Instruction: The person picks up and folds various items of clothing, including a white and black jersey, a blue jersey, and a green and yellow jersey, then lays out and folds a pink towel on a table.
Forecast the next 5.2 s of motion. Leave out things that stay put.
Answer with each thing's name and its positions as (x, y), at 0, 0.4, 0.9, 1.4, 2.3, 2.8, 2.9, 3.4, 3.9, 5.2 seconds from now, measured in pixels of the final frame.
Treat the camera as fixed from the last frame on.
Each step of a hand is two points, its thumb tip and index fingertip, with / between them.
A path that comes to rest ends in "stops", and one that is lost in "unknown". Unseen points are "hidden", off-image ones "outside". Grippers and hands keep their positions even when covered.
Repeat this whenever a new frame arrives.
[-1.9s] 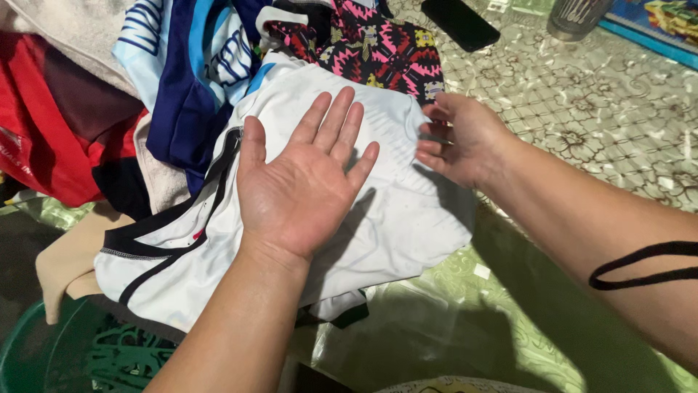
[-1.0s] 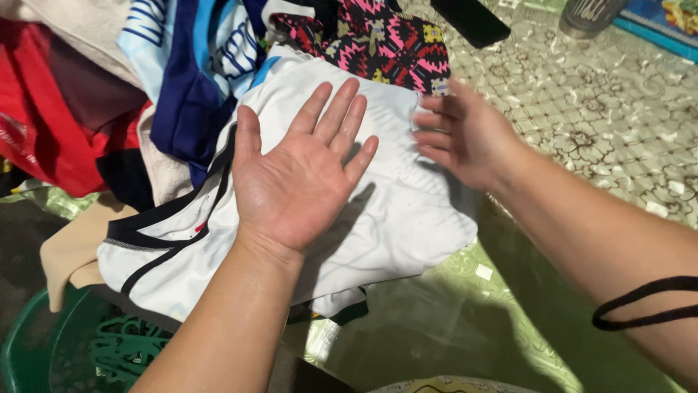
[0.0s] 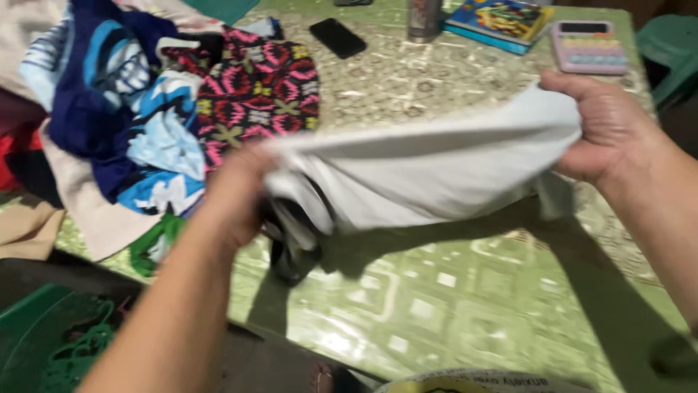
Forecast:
white and black sleeveless jersey: (414, 175) (391, 192) (383, 191) (380, 192) (385, 212) (383, 217) (388, 231) (411, 244) (419, 245) (379, 223)
left hand: (271, 153)/(291, 156) (335, 194)/(323, 181) (461, 270)/(446, 263) (463, 262)/(448, 249) (405, 211)/(426, 211) (367, 211)/(382, 198) (399, 213)/(407, 206) (405, 197)/(431, 200) (357, 203)/(395, 202) (312, 242)/(319, 255)
right hand: (545, 71)/(521, 80) (496, 225)/(496, 190) (463, 215)/(466, 217) (459, 216)/(456, 226) (464, 247)/(446, 234) (455, 245)/(445, 220) (450, 236)/(445, 225) (441, 246)/(425, 239) (477, 163)/(477, 135) (466, 226)/(466, 203)

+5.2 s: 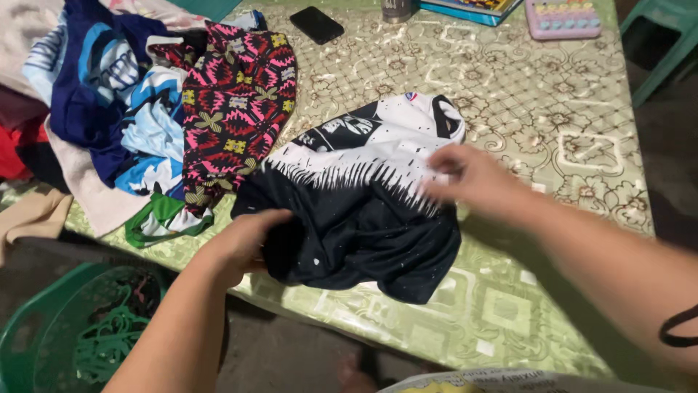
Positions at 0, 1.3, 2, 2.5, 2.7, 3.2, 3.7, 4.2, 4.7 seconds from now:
white and black sleeveless jersey: (354, 196) (415, 242) (456, 259) (569, 123) (594, 44) (533, 187) (505, 201) (499, 212) (499, 213)
left hand: (283, 214)/(293, 228) (379, 166)/(379, 166) (417, 227)/(406, 233) (463, 33)/(462, 38) (447, 9)/outside (377, 204)/(378, 204) (377, 258)/(358, 244) (376, 265)/(360, 242) (375, 268)/(362, 243)
right hand: (421, 187)/(426, 167) (550, 265)/(559, 274) (523, 259)/(548, 236) outside outside outside (671, 340)/(680, 298) (611, 346)/(611, 336) (604, 350)/(609, 336)

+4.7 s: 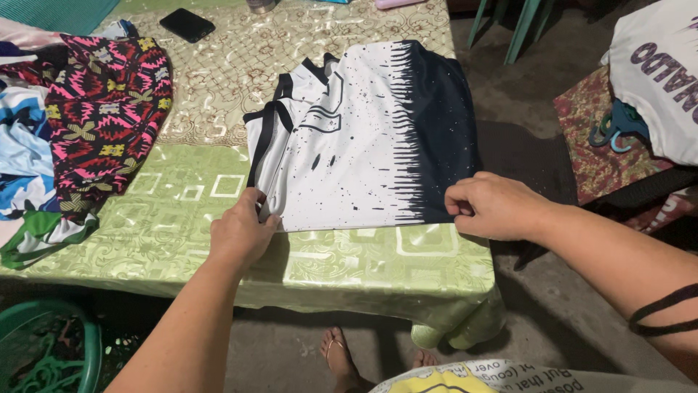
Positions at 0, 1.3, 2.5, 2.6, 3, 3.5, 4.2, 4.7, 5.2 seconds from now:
white and black sleeveless jersey: (365, 139) (366, 165) (342, 143) (340, 146) (338, 145) (334, 158) (359, 182) (356, 165) (366, 155)
left hand: (277, 220)/(261, 201) (273, 229)/(258, 234) (185, 180)/(179, 165) (158, 188)/(150, 178) (204, 188)/(185, 171) (271, 269)/(267, 253) (319, 141)/(316, 139) (317, 90)/(315, 93) (328, 86)/(334, 67)
right hand: (460, 225)/(463, 214) (446, 243)/(457, 234) (392, 171)/(393, 140) (393, 174)/(395, 142) (416, 226)/(426, 192) (472, 257)/(475, 251) (474, 126)/(474, 120) (468, 68)/(472, 58) (486, 54)/(488, 55)

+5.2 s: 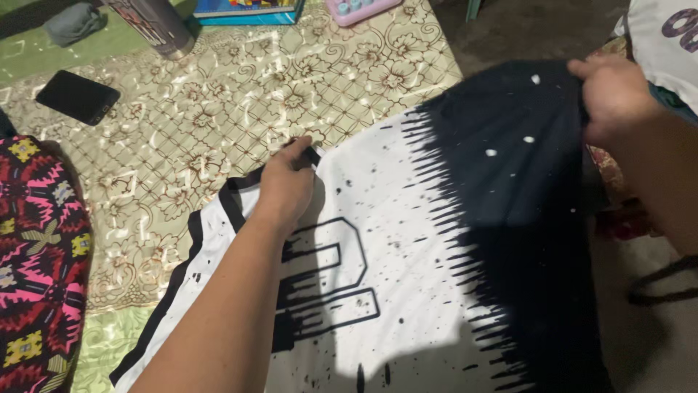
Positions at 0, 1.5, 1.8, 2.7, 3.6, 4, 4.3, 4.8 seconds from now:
white and black sleeveless jersey: (382, 262) (370, 257) (364, 260) (360, 264) (349, 271) (349, 271) (349, 271) (346, 319)
left hand: (308, 172)/(310, 139) (242, 193)/(226, 185) (226, 226)/(225, 195) (173, 203)/(174, 194) (274, 244)/(247, 215) (293, 288)/(256, 255) (339, 330)/(310, 285) (324, 354)/(285, 311)
right hand: (517, 90)/(516, 85) (367, 145)/(358, 116) (363, 139)/(354, 110) (362, 136)/(360, 103) (371, 169)/(370, 126) (504, 244)/(520, 191) (528, 311)/(536, 256) outside

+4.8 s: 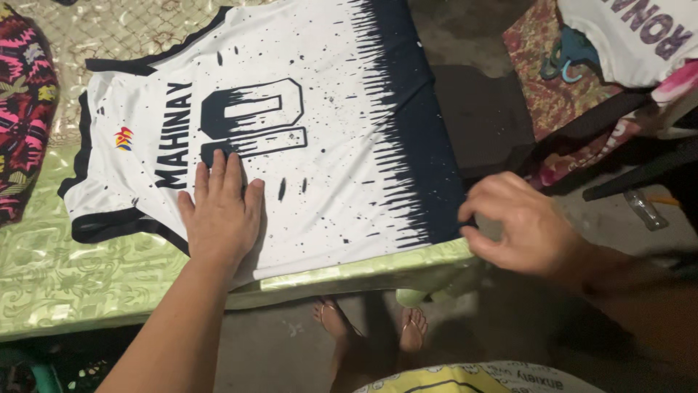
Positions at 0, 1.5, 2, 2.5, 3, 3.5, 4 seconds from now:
white and black sleeveless jersey: (273, 136) (277, 141) (273, 130) (284, 113) (287, 114) (282, 108) (282, 108)
left hand: (259, 183)/(230, 155) (232, 295)/(236, 272) (224, 243)/(217, 228) (208, 144)/(212, 152) (234, 119)/(225, 117) (289, 136)/(288, 120) (228, 163)/(220, 131)
right hand: (466, 237)/(464, 218) (315, 286)/(297, 252) (392, 208)/(370, 195) (494, 86)/(482, 85) (468, 71)/(467, 76) (351, 139)/(342, 117) (402, 117)/(410, 79)

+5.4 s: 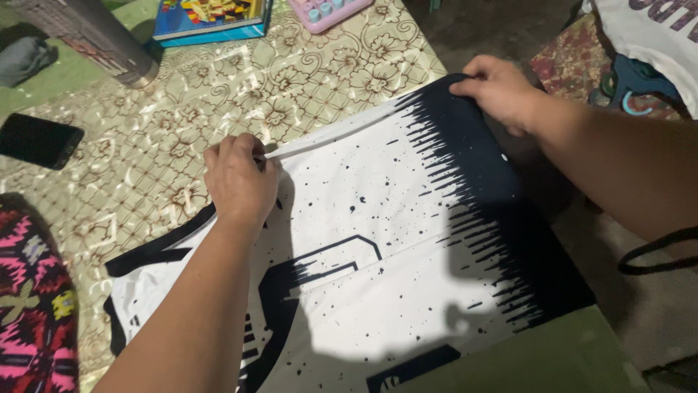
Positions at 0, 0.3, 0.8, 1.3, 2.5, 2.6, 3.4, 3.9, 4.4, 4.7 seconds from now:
white and black sleeveless jersey: (349, 262) (347, 272) (366, 299) (366, 319) (305, 311) (304, 303) (318, 291) (318, 291) (318, 291) (326, 295)
left hand: (273, 162)/(261, 151) (266, 209)/(258, 196) (307, 323)/(307, 309) outside/(292, 375) outside outside outside (371, 389)/(363, 324) (442, 311)/(447, 270) (475, 301)/(473, 277)
right hand: (456, 89)/(461, 85) (527, 130)/(547, 114) (579, 216)/(580, 193) (459, 328)/(430, 270) (149, 304)/(158, 264) (144, 298)/(152, 273) (231, 302)/(240, 249) (533, 223)/(555, 196) (548, 204)/(561, 236) (577, 205)/(571, 208)

